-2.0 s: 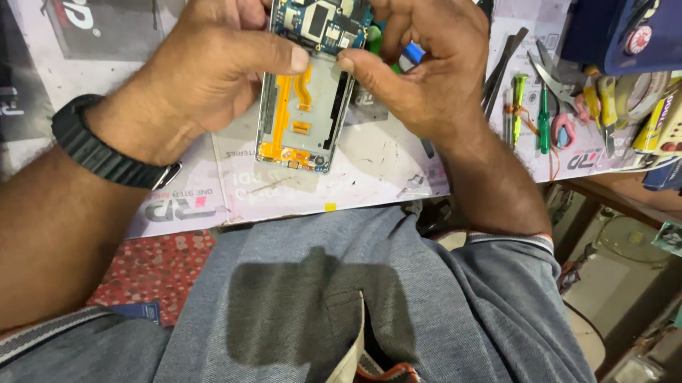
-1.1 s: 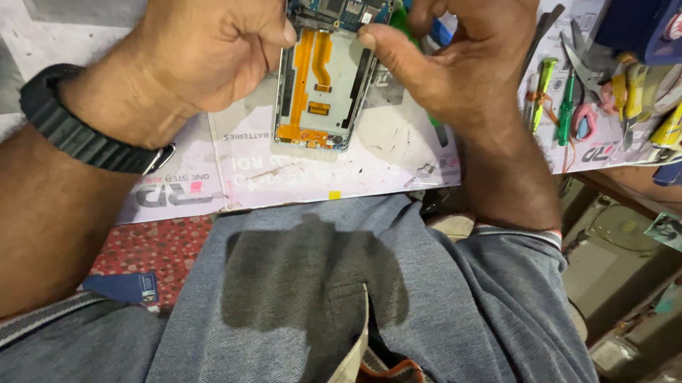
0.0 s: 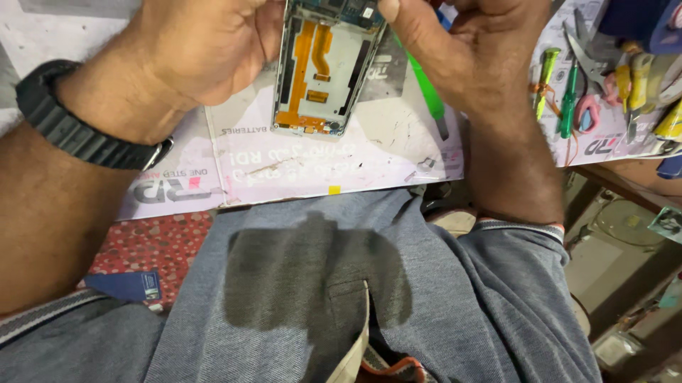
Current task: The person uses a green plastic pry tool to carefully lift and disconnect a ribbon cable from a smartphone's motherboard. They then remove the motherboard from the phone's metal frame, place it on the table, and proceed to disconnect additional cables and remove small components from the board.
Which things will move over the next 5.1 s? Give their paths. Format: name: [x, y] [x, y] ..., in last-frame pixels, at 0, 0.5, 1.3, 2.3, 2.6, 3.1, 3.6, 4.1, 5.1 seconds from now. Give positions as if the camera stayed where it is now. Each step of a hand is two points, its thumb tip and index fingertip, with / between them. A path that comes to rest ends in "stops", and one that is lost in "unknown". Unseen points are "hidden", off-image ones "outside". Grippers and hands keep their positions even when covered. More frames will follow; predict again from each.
opened smartphone metal frame with orange ribbon cables: [324, 51] [330, 52] [348, 48] [362, 71] [359, 70] [361, 69] [353, 64] [355, 59] [354, 53]
blue smartphone motherboard: [336, 7] [337, 6] [356, 3] [371, 38] [366, 36] [363, 41] [360, 36] [366, 26] [362, 23]
left hand: outside outside outside/[307, 20] [366, 48]/[372, 10] [374, 47]/[372, 18] [370, 53]/[364, 25] [368, 47]/[357, 18] [354, 19]/[347, 10] [349, 4]/[334, 25]
right hand: outside/[407, 10] [395, 2]/[423, 30] [403, 5]/[417, 30] [405, 40]/[409, 30] [404, 40]/[406, 25] [408, 44]/[405, 39] [407, 33]/[407, 34] [408, 17]/[409, 22] [388, 21]/[397, 41]

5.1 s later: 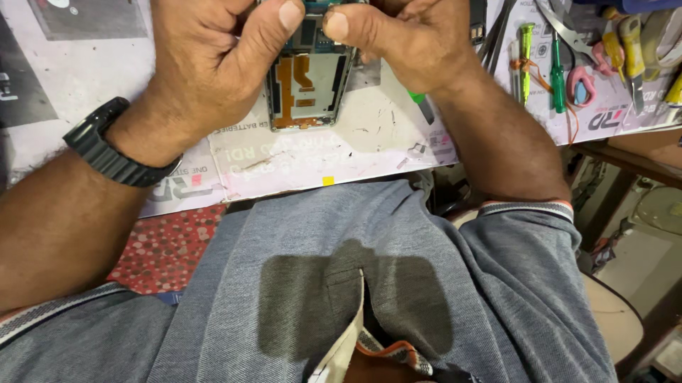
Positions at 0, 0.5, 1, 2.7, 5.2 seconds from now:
opened smartphone metal frame with orange ribbon cables: [310, 55] [306, 55] [287, 65] [302, 56] [291, 69]
blue smartphone motherboard: [313, 27] [315, 23] [302, 38] [303, 23] [302, 44]
right hand: [336, 22]/[354, 39] [347, 5]/[346, 20] [319, 30]/[322, 30] [329, 29]/[334, 31] [323, 42]/[326, 48]

